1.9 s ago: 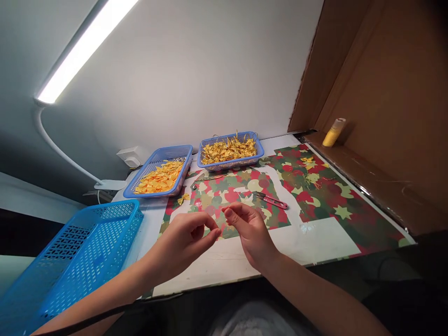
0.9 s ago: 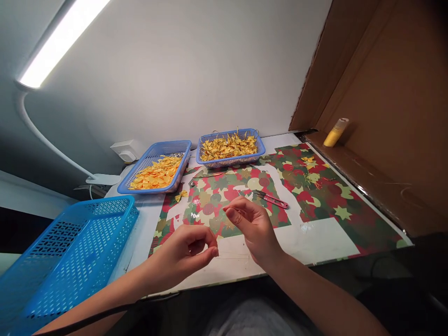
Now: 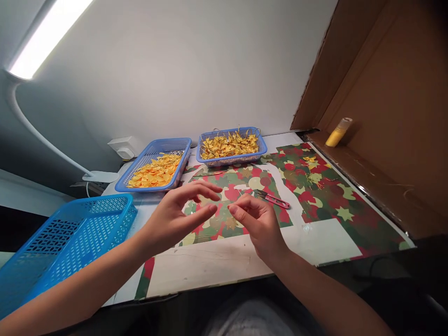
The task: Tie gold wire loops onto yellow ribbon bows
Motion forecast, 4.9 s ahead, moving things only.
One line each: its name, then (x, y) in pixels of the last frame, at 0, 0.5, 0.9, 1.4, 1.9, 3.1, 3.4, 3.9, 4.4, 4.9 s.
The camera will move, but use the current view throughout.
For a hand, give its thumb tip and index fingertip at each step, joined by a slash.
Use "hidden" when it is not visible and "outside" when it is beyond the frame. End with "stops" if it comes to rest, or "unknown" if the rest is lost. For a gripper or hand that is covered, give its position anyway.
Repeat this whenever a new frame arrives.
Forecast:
thin gold thread: (228, 208) (234, 201) (232, 202) (229, 201) (229, 201) (232, 205) (234, 203) stops
left hand: (219, 207)/(219, 205) (237, 197)/(239, 199) (235, 196)/(232, 203) (231, 190)/(226, 200) (227, 190)/(226, 198) (236, 202)/(234, 208) stops
right hand: (230, 206)/(230, 215) (230, 201)/(229, 211) (230, 203)/(232, 214) (229, 206)/(232, 215) (229, 205)/(230, 214) (228, 206)/(230, 217) (231, 205)/(231, 213) (239, 198)/(237, 206) stops

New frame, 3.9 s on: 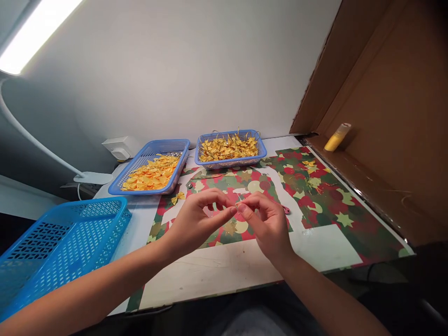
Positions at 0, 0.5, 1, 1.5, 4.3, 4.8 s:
thin gold thread: (237, 206) (236, 207) (236, 207) (237, 206) (224, 269) (190, 172)
right hand: (240, 204)/(238, 213) (240, 205)/(239, 214) (239, 206)/(237, 214) (240, 203)/(239, 213) (218, 144)/(219, 148) (199, 179)/(198, 178)

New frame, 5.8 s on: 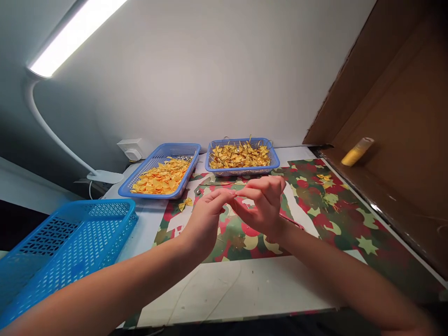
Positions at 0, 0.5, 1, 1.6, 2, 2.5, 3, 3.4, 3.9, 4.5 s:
thin gold thread: (231, 198) (230, 201) (261, 189) (254, 204) (243, 204) (255, 205) (262, 216) (264, 222) (267, 224) (267, 228)
left hand: (236, 194)/(236, 201) (232, 201)/(232, 209) (269, 181)/(260, 201) (248, 189)/(246, 199) (242, 188)/(241, 200) (244, 189)/(244, 201) (258, 206)/(257, 214) (258, 211)/(261, 214) (258, 210)/(262, 217) (261, 213)/(261, 226)
right hand: (230, 196)/(235, 196) (235, 200)/(232, 204) (259, 190)/(260, 193) (264, 202)/(263, 203) (253, 209)/(257, 212) (259, 200)/(259, 206) (261, 199)/(260, 206) (264, 204)/(257, 202) (266, 205)/(267, 208) (265, 210)/(264, 209)

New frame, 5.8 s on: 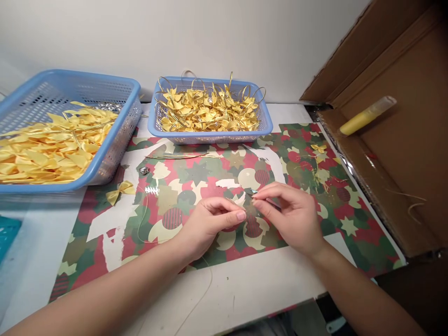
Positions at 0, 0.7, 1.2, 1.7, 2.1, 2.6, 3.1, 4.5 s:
left hand: (247, 211)/(240, 219) (242, 204)/(244, 221) (243, 202)/(242, 225) (242, 202)/(244, 222) (242, 200)/(240, 221) (243, 200)/(240, 221) (243, 201)/(239, 222) (237, 203)/(240, 215)
right hand: (255, 201)/(255, 203) (248, 206)/(244, 215) (247, 209)/(241, 212) (247, 208)/(240, 211) (247, 207)/(243, 214) (247, 208)/(241, 213) (246, 209)/(241, 204) (248, 213)/(258, 230)

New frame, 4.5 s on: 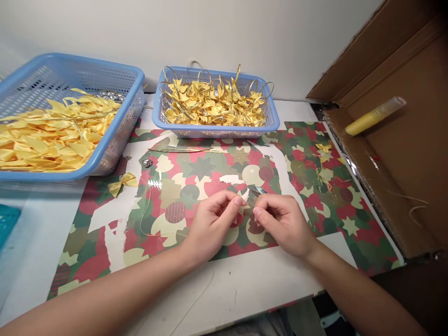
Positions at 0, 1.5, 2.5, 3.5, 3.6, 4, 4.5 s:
left hand: (242, 198)/(244, 211) (246, 204)/(243, 219) (242, 204)/(243, 224) (239, 203)/(234, 217) (239, 203)/(234, 217) (239, 204)/(233, 217) (237, 202)/(234, 213)
right hand: (252, 209)/(263, 227) (252, 215)/(264, 229) (254, 209)/(246, 216) (250, 215)/(261, 231) (250, 215)/(260, 231) (250, 213)/(258, 232) (250, 210)/(255, 228)

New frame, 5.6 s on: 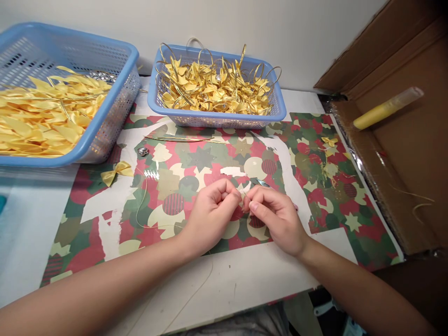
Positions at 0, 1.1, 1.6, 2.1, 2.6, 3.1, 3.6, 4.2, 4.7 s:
thin gold thread: (244, 199) (244, 198) (245, 196) (247, 192) (251, 192) (245, 193) (244, 196) stops
left hand: (239, 194)/(233, 206) (238, 193)/(235, 204) (240, 192)/(236, 205) (242, 185)/(242, 203) (251, 191)/(244, 203) (233, 184)/(223, 210) (239, 192)/(228, 213) stops

